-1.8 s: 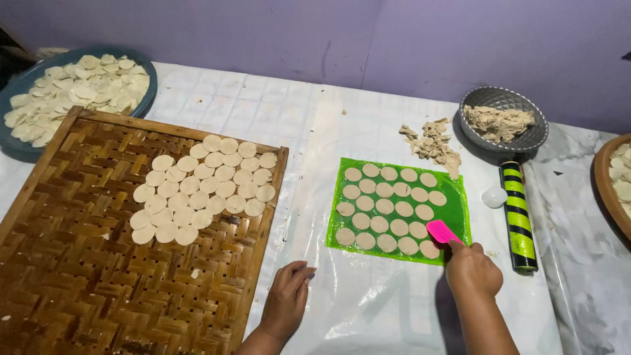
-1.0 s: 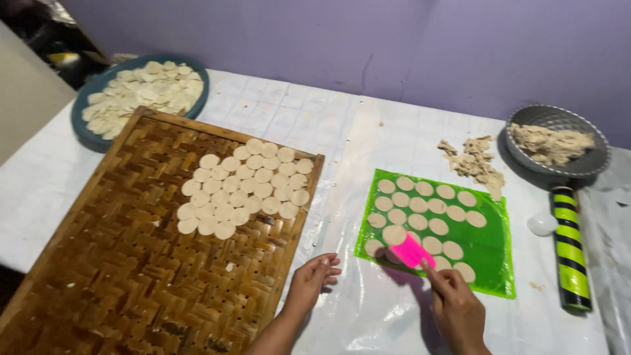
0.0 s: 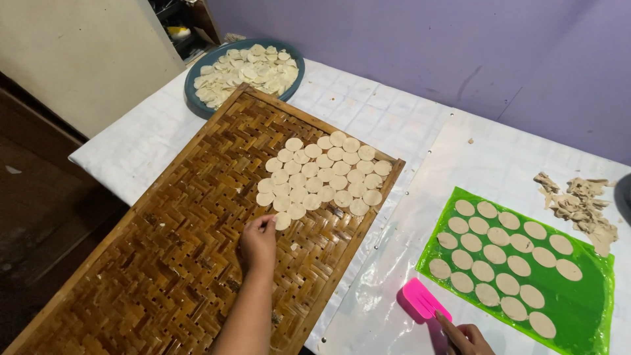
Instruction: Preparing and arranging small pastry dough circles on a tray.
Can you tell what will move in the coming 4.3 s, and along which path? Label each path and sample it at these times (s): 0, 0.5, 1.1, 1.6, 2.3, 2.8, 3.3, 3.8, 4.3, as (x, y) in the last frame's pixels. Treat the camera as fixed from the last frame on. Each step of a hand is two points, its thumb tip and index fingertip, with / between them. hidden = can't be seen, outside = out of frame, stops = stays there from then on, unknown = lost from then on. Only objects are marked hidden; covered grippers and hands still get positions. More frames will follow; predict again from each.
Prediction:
pink spatula: (426, 302) (515, 320) outside (537, 335) (403, 297) (418, 307) (447, 314) (575, 326) (573, 304)
small dough circle: (541, 324) (541, 324) (541, 324) (526, 308) (375, 275) (331, 209) (334, 211) (326, 215) (326, 215)
left hand: (276, 222)/(276, 223) (263, 219)/(262, 218) (260, 224)/(263, 221) (321, 238)/(329, 233) (375, 271)/(376, 269) (334, 218)/(336, 210) (333, 213)/(326, 208) (354, 246)/(353, 244) (357, 259)/(354, 254)
right hand: (450, 345)/(438, 316) outside/(528, 340) outside outside (429, 336)/(416, 303) (447, 347)/(430, 321) outside/(461, 331) (585, 354)/(583, 344) (601, 329)/(586, 322)

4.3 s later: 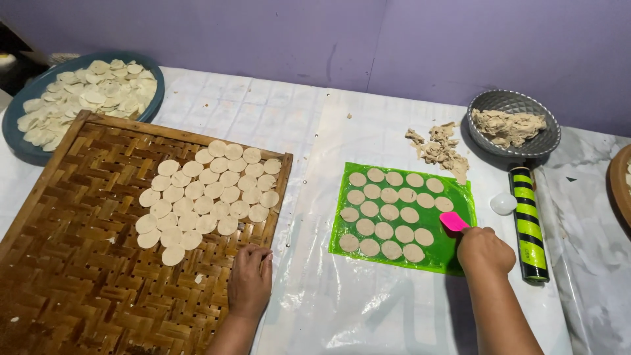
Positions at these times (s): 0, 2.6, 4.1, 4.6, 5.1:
pink spatula: (455, 223) hidden (343, 238) (315, 255) (358, 240)
small dough circle: (444, 204) (125, 208) stops
small dough circle: (425, 200) (425, 200) (323, 227) (246, 243) (123, 232)
left hand: (270, 256)/(267, 251) (143, 207)/(126, 201) (280, 239)/(286, 232) (243, 241)/(245, 239) (117, 229)/(117, 231)

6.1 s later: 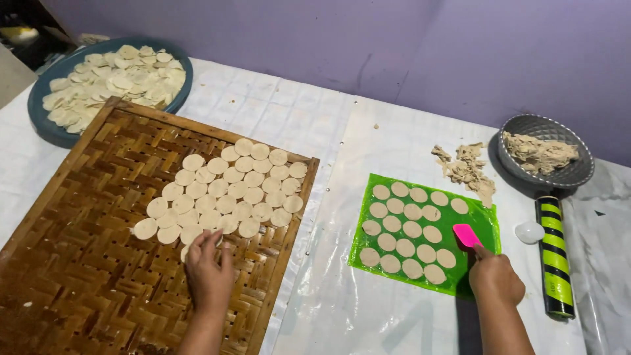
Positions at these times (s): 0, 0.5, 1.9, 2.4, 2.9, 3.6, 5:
pink spatula: (467, 237) (468, 223) hidden hidden hidden (469, 282) (348, 296)
small dough circle: (459, 206) (459, 206) (173, 232) (137, 208) stops
small dough circle: (446, 258) (446, 258) (446, 258) (446, 258) (446, 258) (446, 258) (320, 291)
left hand: (226, 246)/(219, 235) (271, 266)/(269, 251) (177, 232)/(179, 228) (133, 207)/(135, 205) (137, 213)/(110, 201) (286, 269)/(277, 241) (313, 290)/(315, 287)
right hand: (480, 255)/(476, 246) (483, 236)/(483, 239) unknown

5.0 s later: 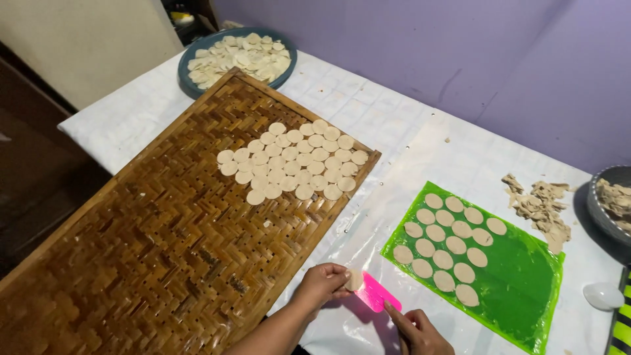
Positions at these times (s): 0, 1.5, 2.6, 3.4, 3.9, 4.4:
pink spatula: (380, 294) (391, 286) (488, 272) (364, 274) (380, 276) (397, 279)
small dough circle: (354, 280) (244, 195) (240, 191) stops
small dough circle: (477, 257) (477, 257) (477, 257) (316, 241) (221, 188) (222, 183)
left hand: (348, 274)/(351, 274) (235, 191)/(234, 185) (300, 240)/(304, 231) (317, 242)/(318, 241) (231, 191)/(228, 189) (220, 185)/(215, 179)
right hand: (404, 332)/(387, 302) (415, 325)/(406, 304) (499, 299)/(494, 286) (383, 307)/(374, 287) unknown

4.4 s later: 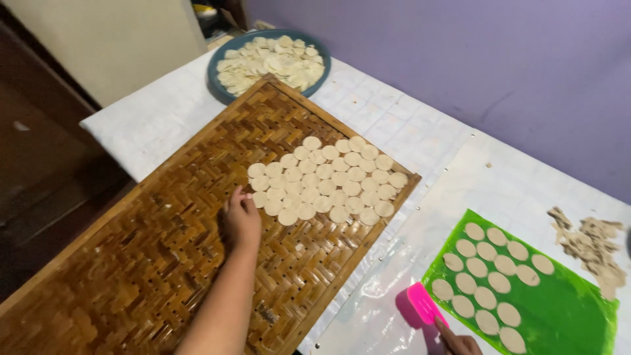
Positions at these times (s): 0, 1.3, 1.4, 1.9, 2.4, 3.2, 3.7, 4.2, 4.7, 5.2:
pink spatula: (425, 305) (531, 281) (515, 276) (393, 289) (380, 289) (376, 286) (378, 289) (377, 288) (368, 280) (356, 269)
small dough circle: (527, 275) (528, 262) (511, 256) (376, 274) (365, 275) (361, 272) (362, 276) (359, 272) (350, 266) (313, 226)
left hand: (250, 197)/(244, 189) (335, 261)/(331, 238) (336, 261)/(333, 240) (372, 271)/(374, 262) (365, 272)/(364, 267) (355, 266)/(355, 262) (356, 270)/(360, 267) (346, 261)/(341, 258) (335, 265)/(336, 254) (310, 228)/(311, 214)
right hand: (448, 349)/(439, 326) (526, 309)/(530, 295) (513, 308)/(518, 291) (408, 325)/(401, 295) (404, 322)/(387, 295) (402, 321)/(385, 290) (402, 320)/(385, 293) (400, 321)/(383, 290) (395, 312)/(377, 284) (382, 301)/(367, 274)

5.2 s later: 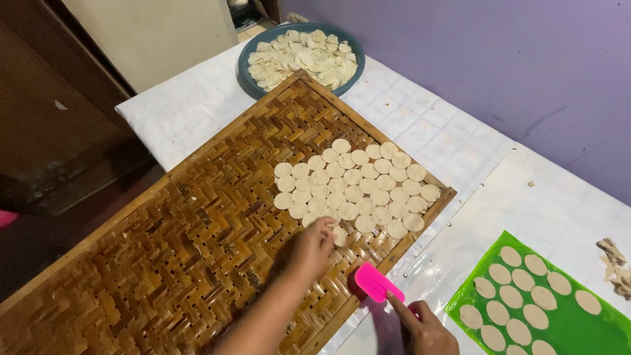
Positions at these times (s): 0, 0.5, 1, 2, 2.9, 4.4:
pink spatula: (378, 284) (403, 308) (416, 314) (591, 326) (398, 301) outside
small dough circle: (338, 236) (301, 157) (292, 161) stops
small dough circle: (588, 302) (588, 302) (588, 302) (588, 302) (382, 285) (348, 231)
left hand: (334, 237)/(335, 222) (292, 156)/(292, 139) (273, 169)/(273, 145) (376, 285)/(373, 257) (381, 277)/(381, 275) (386, 288)/(385, 273)
right hand: (403, 321)/(389, 291) (423, 341)/(412, 316) outside/(429, 332) (613, 350)/(611, 354) (425, 341)/(410, 308) outside

